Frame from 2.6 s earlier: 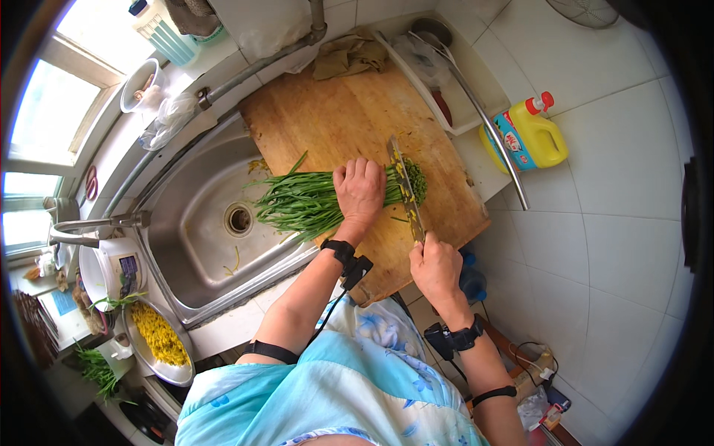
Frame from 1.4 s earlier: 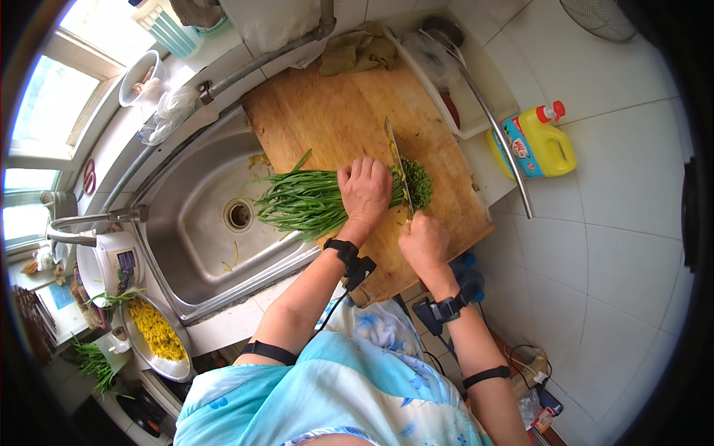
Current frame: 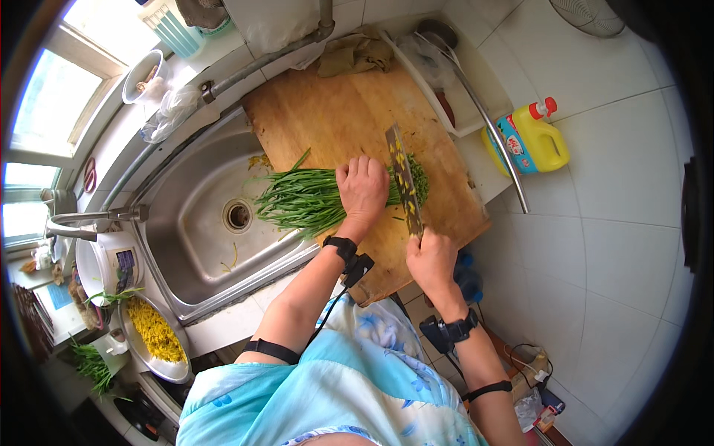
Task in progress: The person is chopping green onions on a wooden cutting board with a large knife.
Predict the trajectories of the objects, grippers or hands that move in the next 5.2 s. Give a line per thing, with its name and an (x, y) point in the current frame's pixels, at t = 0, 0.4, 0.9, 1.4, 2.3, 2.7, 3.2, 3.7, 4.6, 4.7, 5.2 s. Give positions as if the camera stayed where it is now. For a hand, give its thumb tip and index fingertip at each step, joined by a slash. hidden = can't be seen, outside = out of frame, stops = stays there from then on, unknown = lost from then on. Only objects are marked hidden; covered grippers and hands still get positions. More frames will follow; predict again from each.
large kitchen cleaver: (404, 182) (399, 185) (403, 185) (395, 171) (394, 168) (402, 190) (393, 169) (407, 170) (403, 170) (405, 170) (407, 192)
right hand: (413, 237)/(419, 242) (407, 236)/(414, 241) (413, 240)/(418, 246) (402, 224)/(408, 228) (401, 219)/(408, 225) (410, 244)/(415, 249) (398, 223)/(406, 227) (410, 222)/(416, 226) (401, 220)/(410, 224) (409, 222)/(417, 227) (417, 247)/(423, 252)

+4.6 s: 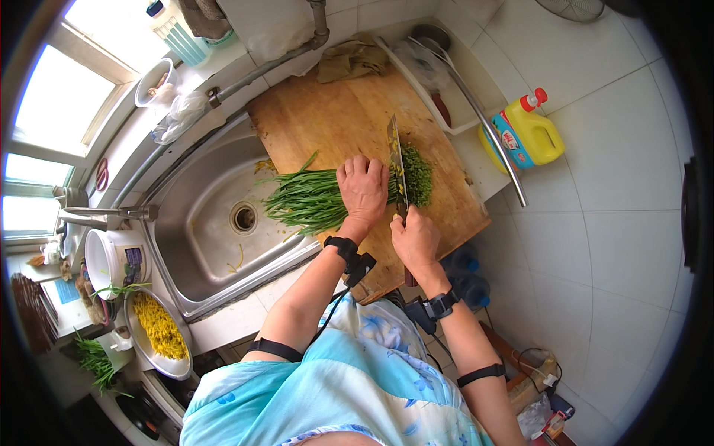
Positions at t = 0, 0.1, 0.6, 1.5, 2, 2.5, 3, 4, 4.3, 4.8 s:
large kitchen cleaver: (398, 167) (400, 167) (403, 188) (402, 190) (394, 173) (401, 190) (401, 170) (398, 185) (394, 182) (390, 168)
right hand: (399, 216)/(407, 220) (406, 218)/(414, 222) (414, 242)/(421, 247) (413, 240)/(419, 245) (402, 223)/(409, 228) (413, 244)/(418, 249) (409, 228)/(415, 234) (408, 238)/(415, 243) (401, 235)/(407, 238) (396, 218)/(405, 220)

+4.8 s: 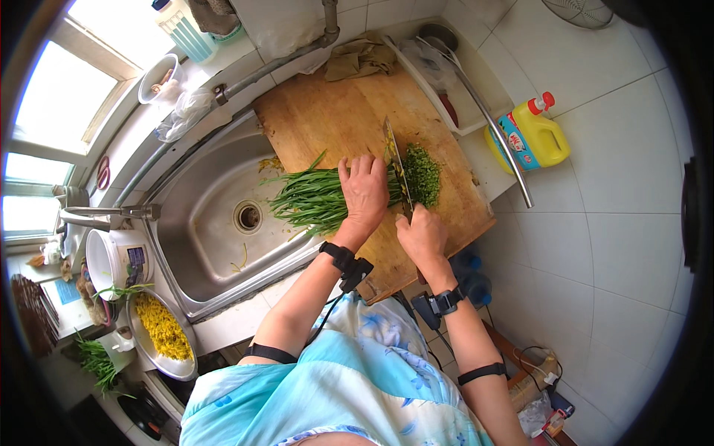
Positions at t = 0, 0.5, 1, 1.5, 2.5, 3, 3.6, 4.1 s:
large kitchen cleaver: (398, 168) (408, 167) (405, 187) (397, 176) (408, 169) (412, 189) (408, 196) (407, 170)
right hand: (404, 218)/(412, 221) (414, 217)/(421, 222) (419, 240)/(425, 245) (407, 226)/(413, 230) (412, 221)/(417, 225) (419, 245)/(426, 251) (418, 247)/(425, 253) (412, 227)/(418, 232)

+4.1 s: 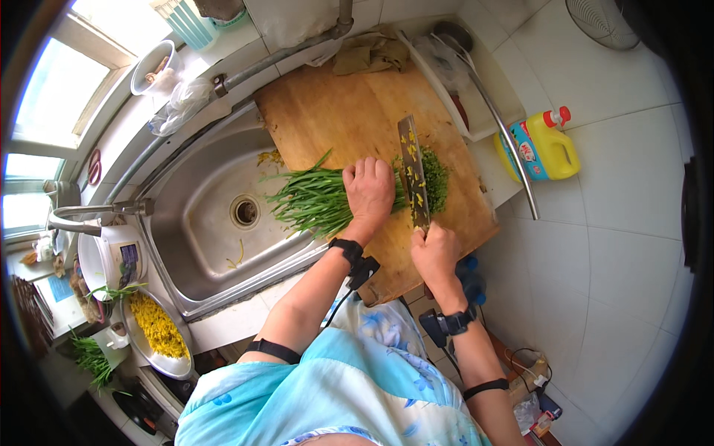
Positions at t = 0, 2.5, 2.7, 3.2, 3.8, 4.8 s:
large kitchen cleaver: (414, 174) (397, 170) (419, 172) (414, 172) (409, 180) (408, 172)
left hand: (385, 169)/(381, 171) (382, 170)/(379, 171) (386, 166)/(382, 167) (345, 146)/(336, 146) (379, 169)/(374, 171) (379, 169)/(375, 171)
right hand: (417, 232)/(422, 237) (406, 221)/(411, 225) (420, 222)/(425, 226) (414, 223)/(422, 224) (420, 238)/(427, 243) (414, 228)/(419, 232)

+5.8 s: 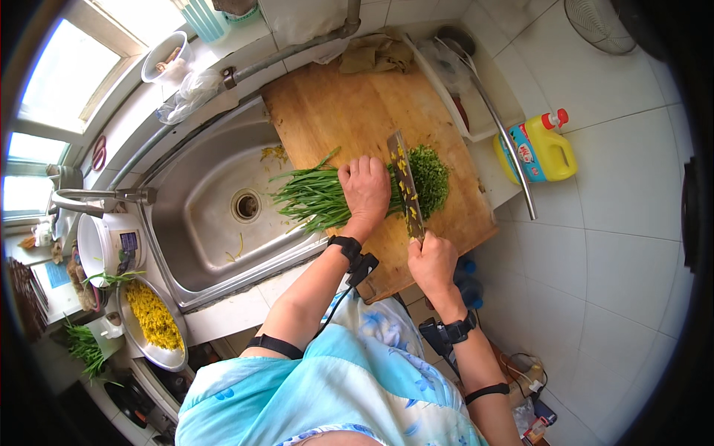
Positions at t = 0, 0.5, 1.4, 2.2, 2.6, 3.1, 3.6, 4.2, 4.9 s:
large kitchen cleaver: (406, 186) (397, 175) (393, 170) (392, 173) (401, 176) (394, 173) (404, 175) (414, 169) (413, 171)
left hand: (381, 168)/(377, 169) (382, 170)/(377, 171) (381, 169)/(377, 171) (379, 171)/(376, 172) (377, 169)/(374, 169) (376, 175)/(375, 172) (383, 169)/(381, 168) (394, 159)/(387, 154) (394, 172)/(388, 166)
right hand: (414, 238)/(419, 243) (407, 227)/(411, 232) (402, 218)/(407, 223) (401, 225)/(409, 230) (406, 229)/(412, 236) (400, 225)/(407, 229) (406, 221)/(414, 224) (419, 218)/(426, 222) (420, 221)/(426, 225)

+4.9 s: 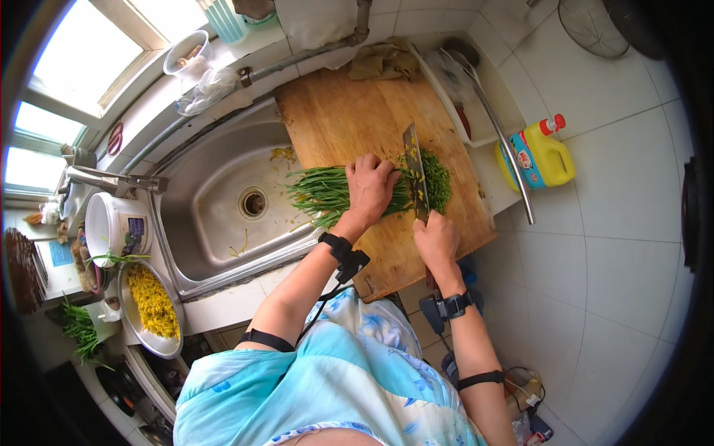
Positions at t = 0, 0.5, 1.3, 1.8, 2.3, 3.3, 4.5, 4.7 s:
large kitchen cleaver: (416, 174) (426, 169) (418, 184) (417, 185) (418, 184) (406, 174) (414, 194) (413, 196)
left hand: (397, 174)/(392, 168) (378, 170)/(374, 161) (385, 188)/(384, 172) (376, 178)/(375, 169) (393, 169)/(387, 166) (389, 175)/(385, 177) stops
right hand: (420, 222)/(426, 227) (423, 216)/(427, 220) (419, 233)/(424, 237) (418, 232)/(424, 237) (419, 228)/(425, 235) (412, 220)/(417, 228) (420, 242)/(427, 252) (419, 242)/(427, 251)

